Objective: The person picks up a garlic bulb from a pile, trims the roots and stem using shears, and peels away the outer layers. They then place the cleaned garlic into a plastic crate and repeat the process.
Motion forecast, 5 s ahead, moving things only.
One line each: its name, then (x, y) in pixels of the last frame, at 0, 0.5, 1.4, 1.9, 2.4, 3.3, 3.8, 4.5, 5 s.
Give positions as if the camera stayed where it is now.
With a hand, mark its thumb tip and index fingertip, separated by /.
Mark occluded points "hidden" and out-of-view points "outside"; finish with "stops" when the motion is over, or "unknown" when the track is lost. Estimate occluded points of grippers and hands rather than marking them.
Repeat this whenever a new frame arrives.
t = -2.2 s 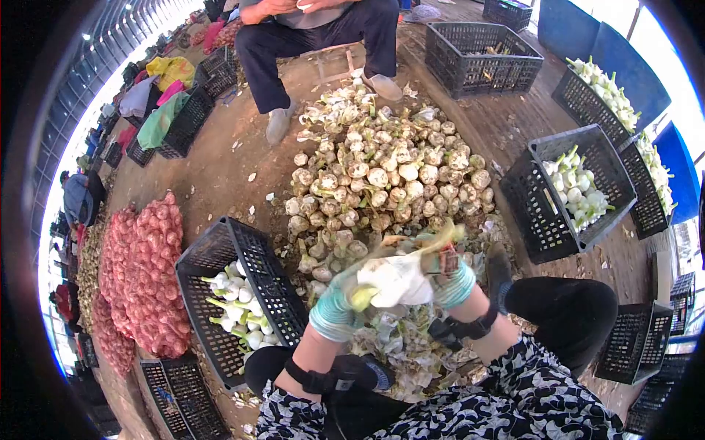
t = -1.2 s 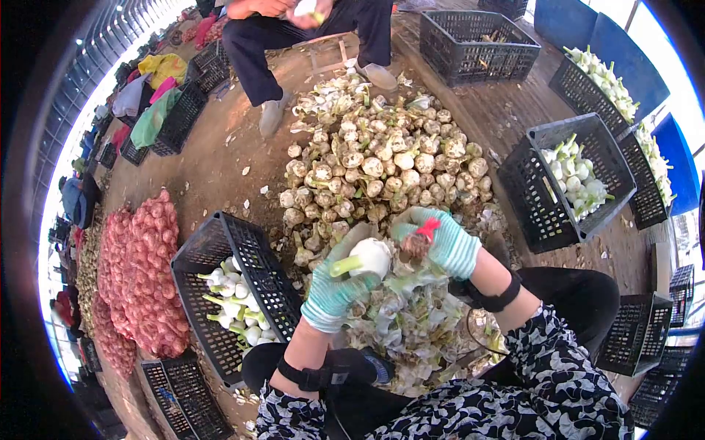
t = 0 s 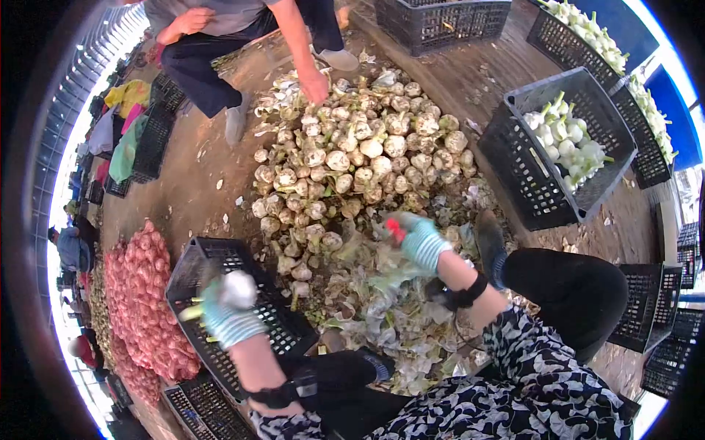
small knife with red-wrapped handle: (393, 230) (369, 191) (350, 257) (327, 276) (308, 304) (339, 291) (375, 236) (364, 272) (364, 273)
garlic bulb with green stem: hidden (362, 177) (301, 270) (278, 283) (276, 298) (289, 297) (305, 301) (317, 288) (316, 283)
left hand: (215, 275)/(215, 271) (285, 268)/(267, 245) (311, 284)/(283, 252) (294, 300)/(259, 266) (248, 286)/(272, 267) (298, 312)/(270, 261) (307, 309)/(311, 272) (331, 313)/(302, 259) (322, 303)/(303, 255)
right hand: (388, 228)/(382, 216) (380, 179)/(371, 164) (342, 226)/(322, 232) (312, 269)/(298, 250) (300, 285)/(292, 265) (324, 279)/(315, 261) (372, 215)/(352, 221) (339, 276)/(333, 266) (335, 283)/(339, 261)

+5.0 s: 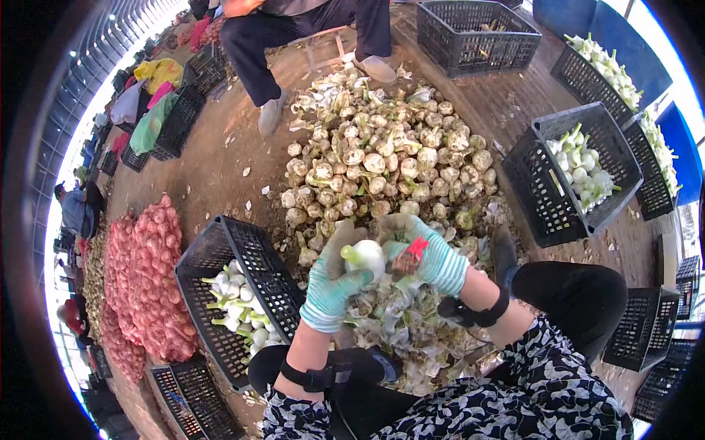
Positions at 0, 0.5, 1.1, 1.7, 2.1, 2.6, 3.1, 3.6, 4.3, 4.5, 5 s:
small knife with red-wrapped handle: (411, 255) (373, 291) (411, 241) (410, 252) (423, 207) (411, 242) (407, 251) (399, 263) (438, 214) (430, 259) (424, 237)
garlic bulb with green stem: (366, 260) (345, 270) (354, 263) (199, 297) hidden hidden hidden hidden hidden hidden hidden
garlic bulb with green stem: (410, 209) (410, 209) (410, 209) (410, 209) (402, 207) (360, 237) (356, 239) (363, 242) (382, 249) (381, 246) (398, 240)
left hand: (374, 276)/(355, 233) (315, 246)/(323, 247) (325, 237)/(341, 238) (217, 276)/(203, 271) (320, 252)/(307, 236) (365, 255)/(344, 225) (377, 263)/(344, 223) (347, 239)/(359, 228) (376, 270)/(368, 230) (388, 271)/(373, 232) (388, 264)/(380, 234)
right hand: (383, 262)/(387, 243) (359, 275)/(366, 265) (396, 236)/(383, 245) (418, 255)/(424, 246) (417, 218)/(410, 220) (399, 223)/(384, 224) (401, 218)/(383, 222) (388, 240)/(384, 232) (422, 229)/(411, 219) (415, 261)/(403, 214) (413, 236)/(404, 232)

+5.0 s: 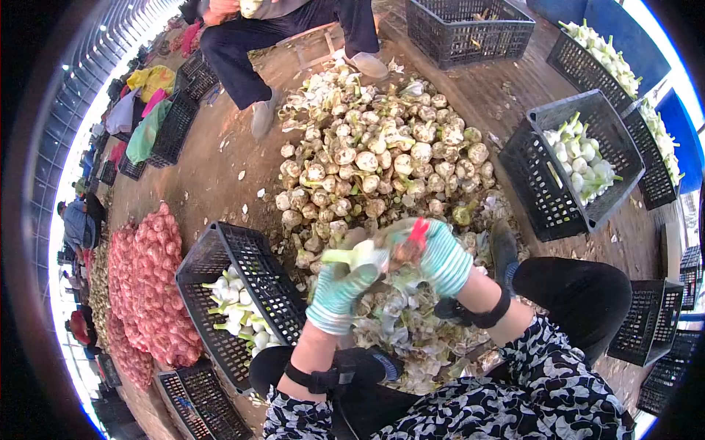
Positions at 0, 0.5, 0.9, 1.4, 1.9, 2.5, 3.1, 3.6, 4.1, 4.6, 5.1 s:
small knife with red-wrapped handle: (411, 242) (421, 231) (380, 283) (403, 260) (459, 244) (449, 243) (400, 267) (397, 259) (406, 269) (396, 278) (442, 248)
garlic bulb with green stem: (367, 258) (352, 255) (353, 263) (376, 261) (595, 131) hidden hidden hidden hidden hidden hidden
garlic bulb with green stem: hidden hidden hidden hidden hidden (396, 242) (354, 265) (348, 268) (351, 269) (354, 277) (369, 283)
left hand: (373, 272)/(368, 239) (365, 278)/(354, 227) (311, 239)/(334, 250) (337, 228)/(348, 233) (455, 169)/(466, 177) (388, 247)/(391, 229) (376, 278)/(343, 243) (370, 283)/(334, 247) (375, 286)/(337, 248) (316, 258)/(349, 256) (352, 289)/(369, 256)
right hand: (399, 242)/(389, 238) (409, 232)/(395, 212) (365, 270)/(361, 236) (395, 256)/(386, 245) (470, 243)/(473, 230) (423, 248)/(408, 221) (378, 257)/(371, 238) (389, 242)/(372, 235) (381, 254)/(372, 243) (391, 244)/(380, 248) (409, 268)/(392, 253)

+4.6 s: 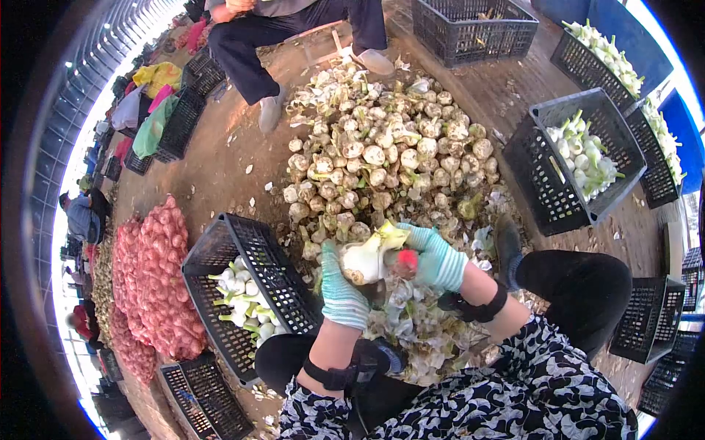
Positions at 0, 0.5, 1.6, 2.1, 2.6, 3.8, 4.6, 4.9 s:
small knife with red-wrapped handle: (403, 262) (449, 231) (408, 269) (389, 314) (368, 293) (396, 233) (405, 237) (376, 273)
garlic bulb with green stem: (362, 261) (378, 264) (378, 257) (358, 266) (357, 267) (346, 264) stops
left hand: (325, 242)/(357, 242) (363, 267)/(378, 238) (392, 276)/(370, 233) (338, 241)/(354, 233) (333, 240)/(350, 243) (324, 245)/(338, 240) (314, 244)/(331, 238) (330, 245)/(335, 238)
right hand: (398, 229)/(388, 233) (417, 250)/(400, 236) (402, 256)/(405, 239) (383, 281)/(381, 267) (367, 272)/(372, 259) (382, 235)/(379, 236) (398, 228)/(392, 238) (378, 265)/(368, 261)

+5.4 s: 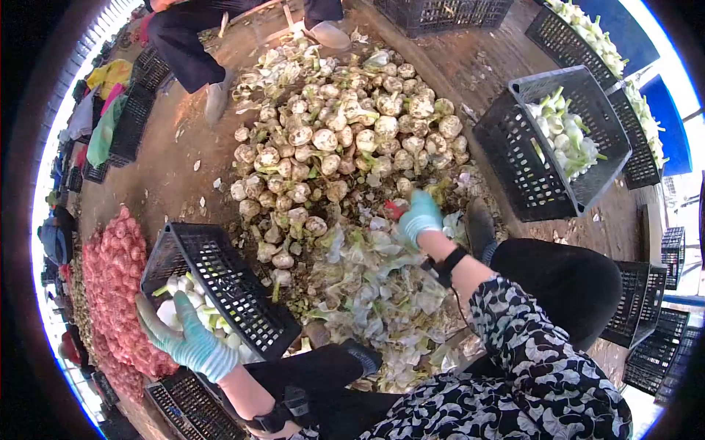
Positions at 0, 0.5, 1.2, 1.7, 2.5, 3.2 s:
small knife with red-wrapped handle: (393, 209) (379, 182) (336, 258) (348, 275) (352, 261) (344, 268)
garlic bulb with green stem: (404, 186) (362, 184) (289, 278) (288, 286) (298, 279) (295, 285)
left hand: (178, 297)/(154, 291) (295, 268)/(284, 247) (310, 293)/(268, 257) (307, 301)/(276, 260) (274, 280)/(300, 270) (275, 283)/(295, 265)
right hand: (401, 214)/(404, 204) (370, 177)/(368, 164) (329, 229)/(308, 226) (317, 264)/(309, 244) (335, 230)/(317, 238) (326, 269)/(315, 251)

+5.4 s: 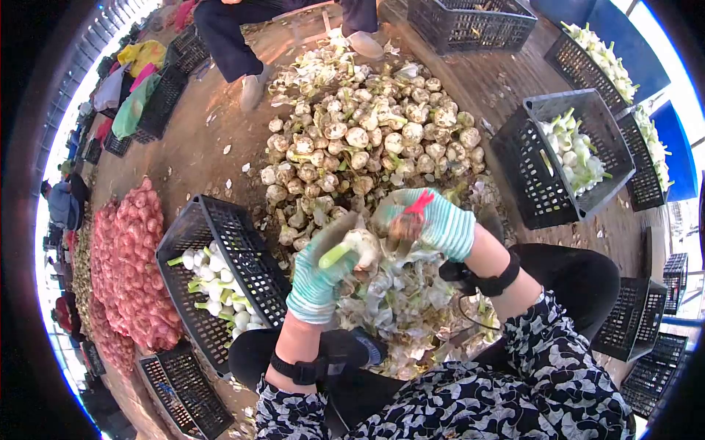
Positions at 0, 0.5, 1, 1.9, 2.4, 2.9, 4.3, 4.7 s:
small knife with red-wrapped handle: (410, 217) (401, 244) (402, 233) (387, 227) (368, 266) (369, 257) (389, 232) (520, 181)
garlic bulb with green stem: (358, 249) (361, 243) (358, 234) (332, 251) (334, 253) (333, 265) (315, 261) (479, 142)
left hand: (358, 256)/(351, 222) (354, 248)/(353, 224) (360, 251)/(348, 216) (309, 227)/(322, 207) (321, 239)/(321, 214) (314, 242)/(314, 222) (283, 229)/(301, 233) (338, 218)/(335, 212)
right hand: (393, 210)/(386, 218) (394, 233)/(384, 230) (392, 208)/(374, 212) (373, 212)/(361, 213) (365, 223)/(349, 235) (359, 252)/(357, 241) (383, 243)/(380, 223) (494, 159)/(462, 142)

